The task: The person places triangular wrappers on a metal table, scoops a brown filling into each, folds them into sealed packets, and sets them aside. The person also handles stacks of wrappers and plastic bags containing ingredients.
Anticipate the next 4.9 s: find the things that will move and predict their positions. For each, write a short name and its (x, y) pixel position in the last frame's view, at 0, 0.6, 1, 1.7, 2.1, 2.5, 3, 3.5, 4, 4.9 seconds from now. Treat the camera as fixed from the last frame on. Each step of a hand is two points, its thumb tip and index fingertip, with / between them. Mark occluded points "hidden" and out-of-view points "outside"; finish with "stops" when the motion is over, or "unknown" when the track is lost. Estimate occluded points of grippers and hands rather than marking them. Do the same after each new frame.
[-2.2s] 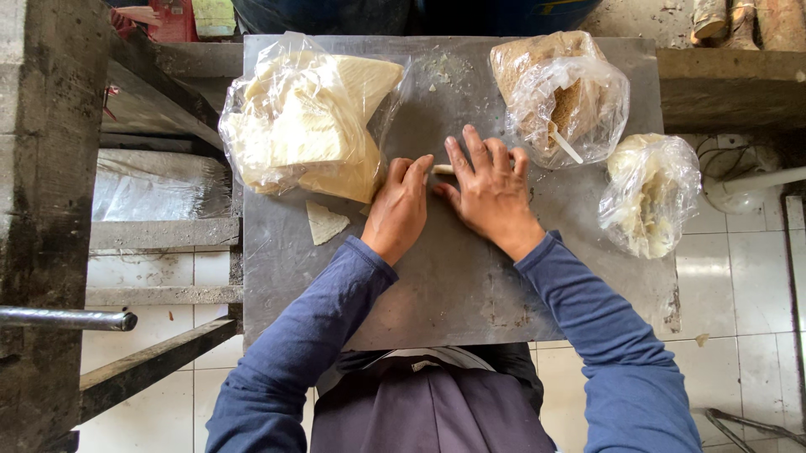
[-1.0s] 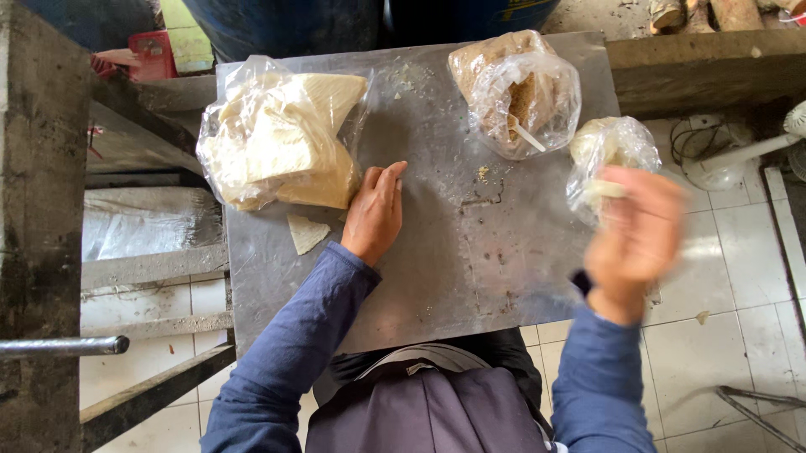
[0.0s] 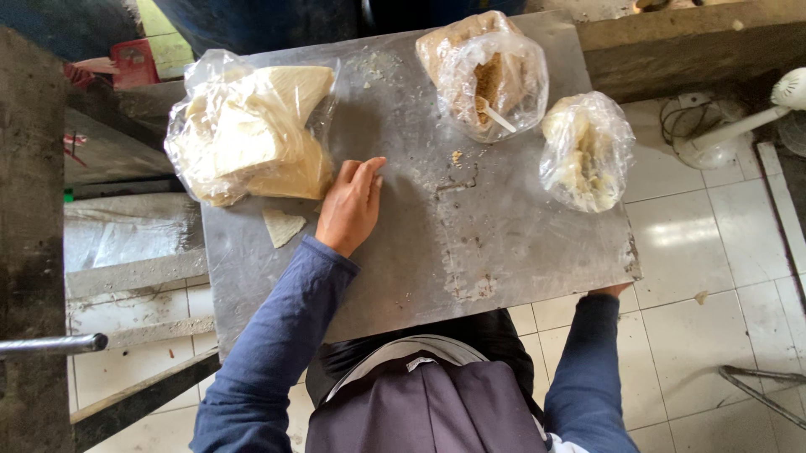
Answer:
clear plastic bag with a wedge of wrappers: (239, 133) (239, 133) (245, 128) (343, 140) (405, 179) (383, 167) (423, 150) (392, 184) (388, 182) (404, 208)
left hand: (379, 179)/(381, 159) (393, 192)/(394, 172) (403, 207)/(406, 201) (369, 169)/(380, 160) (315, 152)/(372, 134) (356, 159)/(371, 152) (320, 160)/(365, 170) (318, 151)/(388, 152) (315, 154)/(380, 132) (343, 173)/(402, 157)
right hand: (612, 237)/(610, 230) (629, 167)/(641, 156) (256, 153)/(293, 104) (374, 112)/(355, 107) (411, 147)/(397, 144) (403, 208)/(389, 121) (455, 114)/(431, 114) (468, 123)/(441, 103) (547, 205)/(536, 201) (462, 247)/(454, 219)

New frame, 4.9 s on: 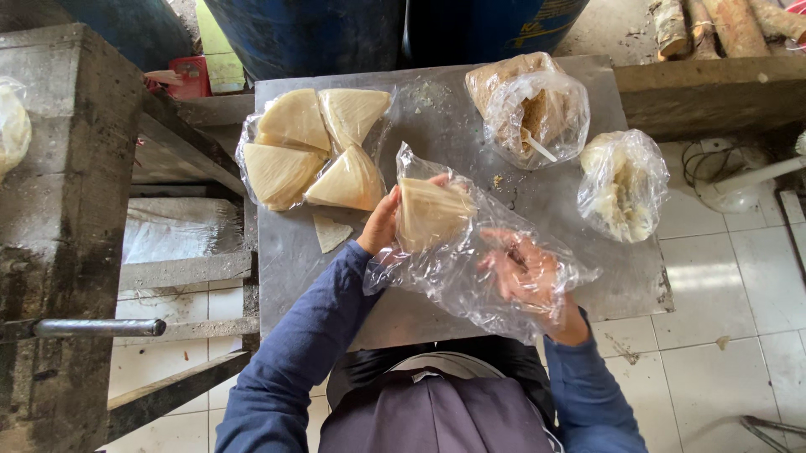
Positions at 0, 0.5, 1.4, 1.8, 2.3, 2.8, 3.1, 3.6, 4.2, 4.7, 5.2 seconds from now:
clear plastic bag with a wedge of wrappers: (443, 224) (444, 233) (444, 229) (444, 228) (444, 228) (444, 227) (442, 226) (441, 229) (442, 228) (443, 219) (429, 203)
small stack of triangular wrappers: hidden hidden hidden hidden hidden hidden hidden hidden (431, 234) (452, 229) (492, 251)
left hand: (394, 188)/(443, 177) (406, 197)/(456, 193) (415, 191)/(460, 185) (418, 193)/(461, 186) (419, 198)/(459, 188) (418, 198)/(458, 188) (418, 194)/(458, 185) (419, 207)/(465, 189) (417, 201)/(465, 195) (429, 203)/(452, 182) (399, 178)/(410, 162)
right hand: (497, 263)/(490, 237) (464, 250)/(469, 218) (449, 247)/(459, 216) (445, 246)/(457, 219) (443, 253)/(465, 210) (445, 247)/(456, 209) (445, 248)/(455, 217) (445, 249)/(453, 217) (447, 254)/(453, 233) (458, 252)/(466, 229) (514, 258)/(516, 237)

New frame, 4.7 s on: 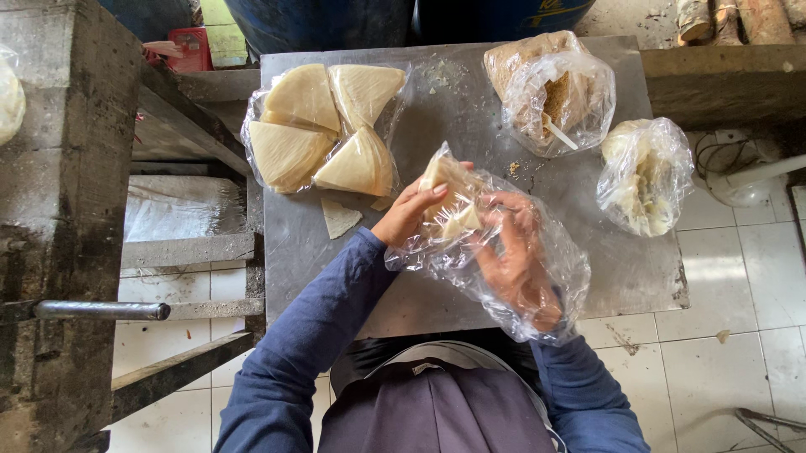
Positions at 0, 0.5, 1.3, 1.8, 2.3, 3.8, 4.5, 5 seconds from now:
clear plastic bag with a wedge of wrappers: (456, 208) (441, 191) (288, 116) (438, 190) (402, 179) (289, 142) stops
small stack of triangular wrappers: (469, 220) (512, 245) (527, 264) (527, 264) (527, 264) (518, 174) (425, 173) (422, 174)
left hand: (442, 191)/(465, 169) (411, 164)/(422, 147) (238, 115)/(266, 90) (399, 181)/(410, 156) (392, 167)/(380, 157) (471, 231)/(474, 192) (391, 177)/(419, 170) (408, 181)/(422, 176)
right hand: (471, 243)/(479, 219) (531, 250)/(533, 228) (544, 238)/(559, 210) (498, 164)/(448, 148) (459, 144)/(421, 128) (494, 190)/(515, 158) (437, 193)/(438, 166) (438, 174)/(440, 165)

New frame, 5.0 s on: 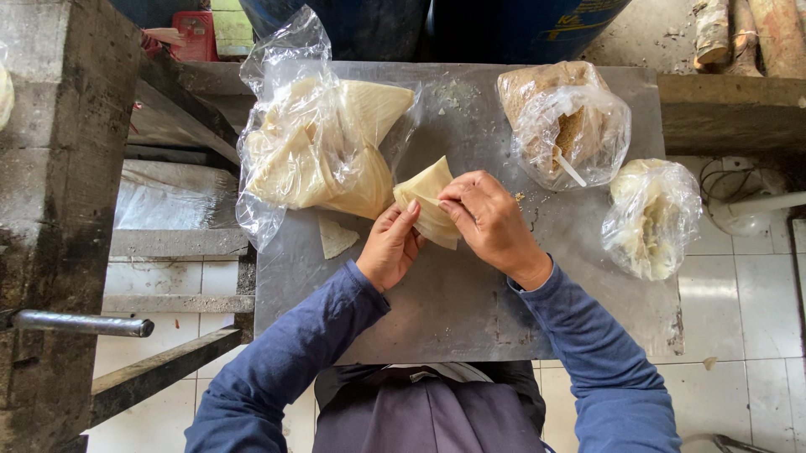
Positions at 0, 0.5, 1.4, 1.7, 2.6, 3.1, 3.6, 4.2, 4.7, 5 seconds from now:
small stack of triangular wrappers: (428, 203) (418, 211) (425, 222) (427, 221) (422, 212) (429, 219) stops
single triangular wrapper: hidden hidden (447, 107) (445, 123) (444, 134) stops
single triangular wrapper: hidden hidden hidden hidden hidden (453, 186) (453, 140) (448, 145) stops
left hand: (412, 203)/(427, 198) (418, 209)/(424, 201) (424, 212)/(428, 207) stops
right hand: (445, 204)/(448, 195) (431, 220)/(436, 198) (455, 122)/(450, 115) (449, 145)/(444, 136) (436, 227)/(437, 194) (466, 180)/(460, 175) (462, 139)/(455, 132) (449, 164)/(441, 153) stops

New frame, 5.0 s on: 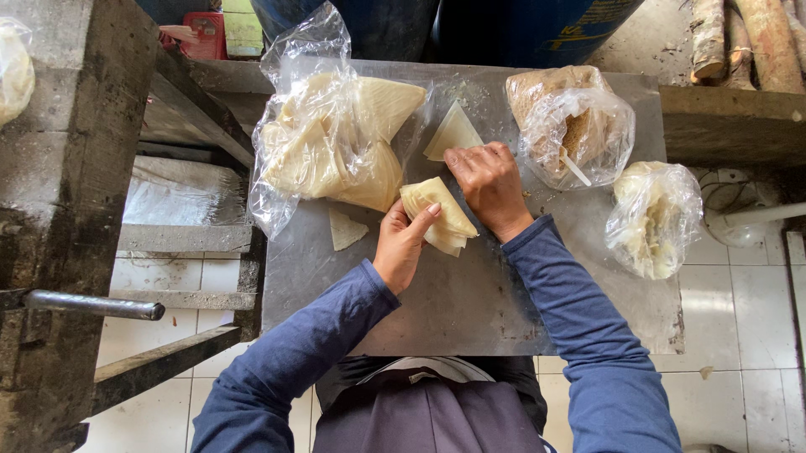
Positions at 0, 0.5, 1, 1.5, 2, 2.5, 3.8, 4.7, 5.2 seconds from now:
single triangular wrapper: hidden hidden (470, 169) (492, 141) (469, 140) (462, 155) (466, 161) stops
single triangular wrapper: hidden hidden hidden hidden hidden hidden (451, 189) (464, 164) (465, 166)
right hand: (456, 166)/(450, 152) (443, 222)/(446, 195) (485, 160)/(481, 163) (506, 122)/(503, 116) (468, 153)/(461, 145) (462, 173)/(452, 166) (466, 192)/(457, 186) (465, 172)/(458, 161) (459, 188)/(453, 175)

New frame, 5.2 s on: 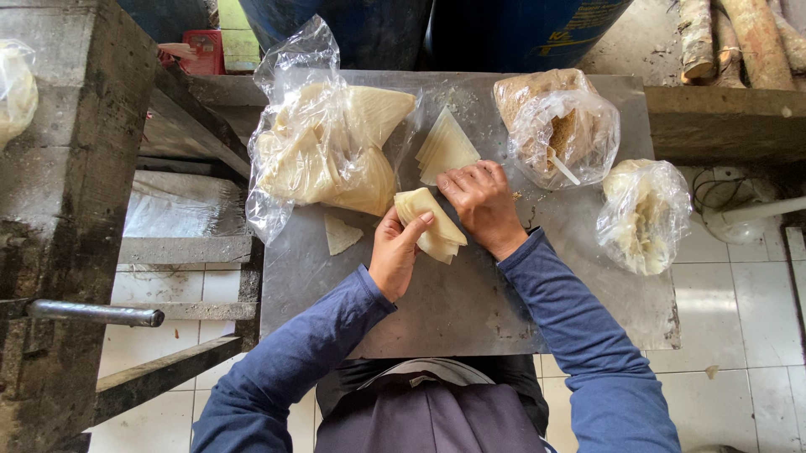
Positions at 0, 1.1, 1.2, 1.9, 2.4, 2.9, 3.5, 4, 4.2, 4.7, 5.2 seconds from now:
small stack of triangular wrappers: (429, 223) (421, 216) (420, 213) (425, 214) (427, 220) (426, 219) (388, 229) (325, 230) (337, 230) (393, 217) (400, 228)
single triangular wrapper: (452, 167) (460, 183) stops
left hand: (427, 216)/(426, 204) (421, 210)/(424, 199) (419, 211)/(423, 199) (423, 212)/(425, 200) (424, 213)/(427, 201) (425, 211)/(427, 200) (381, 230)/(384, 219) (317, 227)/(324, 216) (333, 234)/(339, 221) (388, 223)/(392, 207) (388, 218)/(395, 207)
right hand: (449, 189)/(443, 178) (426, 224)/(427, 203) (426, 225)/(427, 202) (436, 218)/(439, 199) (439, 216)/(440, 203) (440, 215)/(442, 204) (406, 238)/(402, 230) (344, 243)/(345, 226) (358, 249)/(359, 237) (420, 218)/(422, 216) (423, 206)/(417, 192)

